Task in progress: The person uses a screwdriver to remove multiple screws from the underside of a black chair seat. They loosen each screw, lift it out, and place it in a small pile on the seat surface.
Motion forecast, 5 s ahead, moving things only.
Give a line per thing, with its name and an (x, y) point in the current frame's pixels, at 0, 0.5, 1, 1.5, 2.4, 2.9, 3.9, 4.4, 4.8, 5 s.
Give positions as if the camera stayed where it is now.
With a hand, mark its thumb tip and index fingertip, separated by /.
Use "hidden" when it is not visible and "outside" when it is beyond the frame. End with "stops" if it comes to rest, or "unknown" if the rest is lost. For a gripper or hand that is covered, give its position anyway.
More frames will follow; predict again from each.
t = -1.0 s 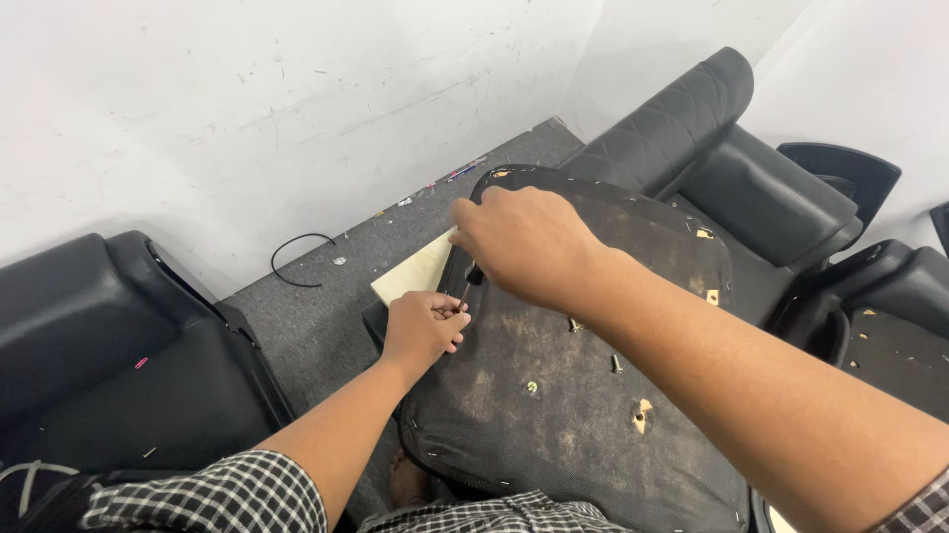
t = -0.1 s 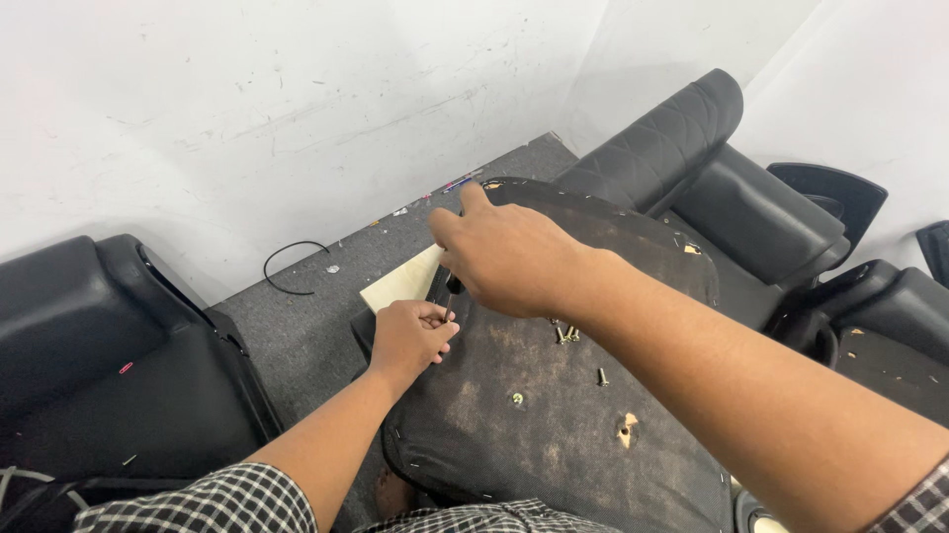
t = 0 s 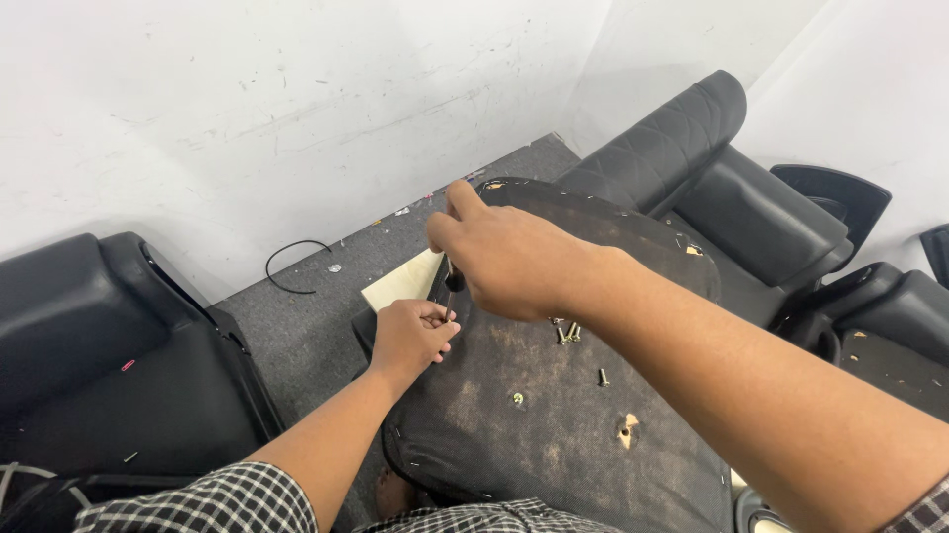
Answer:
left hand: (456, 325)/(453, 322) (454, 323)/(451, 320) (452, 323)/(449, 319) (448, 324)/(445, 319) (447, 326)/(444, 318) (447, 328)/(443, 319) (444, 326)/(442, 319) (445, 326)/(441, 319) (451, 320)/(444, 317) (457, 302)/(445, 300)
right hand: (464, 261)/(446, 243) (472, 277)/(454, 263) (464, 264)/(460, 250) (450, 272)/(468, 255) (460, 256)/(479, 238) (480, 271)/(460, 255) (441, 284)/(454, 263) (449, 267)/(457, 245) (431, 265)/(468, 258) (430, 255)/(473, 254)

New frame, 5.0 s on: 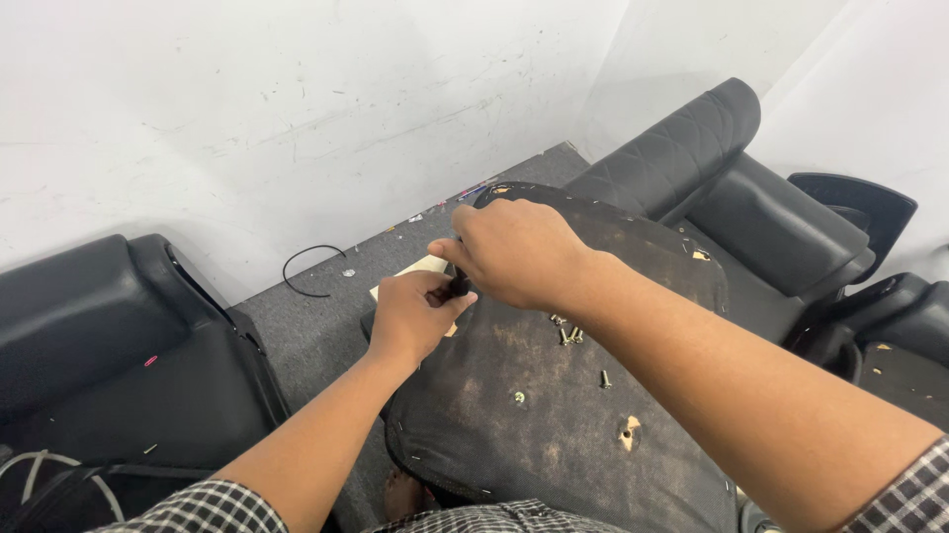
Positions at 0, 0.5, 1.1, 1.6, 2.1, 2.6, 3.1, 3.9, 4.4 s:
black-handled screwdriver: (458, 283) (458, 271) (444, 269) (443, 272) (446, 279) (449, 284) (464, 274) (458, 284) (455, 289)
left hand: (468, 299)/(456, 297) (474, 284)/(459, 273) (472, 283)/(464, 279) (476, 283)/(467, 281) (470, 285)/(467, 283) (475, 286)/(466, 291) (447, 334)/(437, 316) (452, 328)/(445, 318) (449, 324)/(446, 315)
right hand: (440, 250)/(482, 250) (442, 246)/(488, 249) (455, 261)/(478, 248) (445, 270)/(463, 238) (456, 281)/(441, 261) (469, 293)/(450, 261) (491, 260)/(466, 233) (442, 273)/(439, 245) (469, 267)/(470, 259)

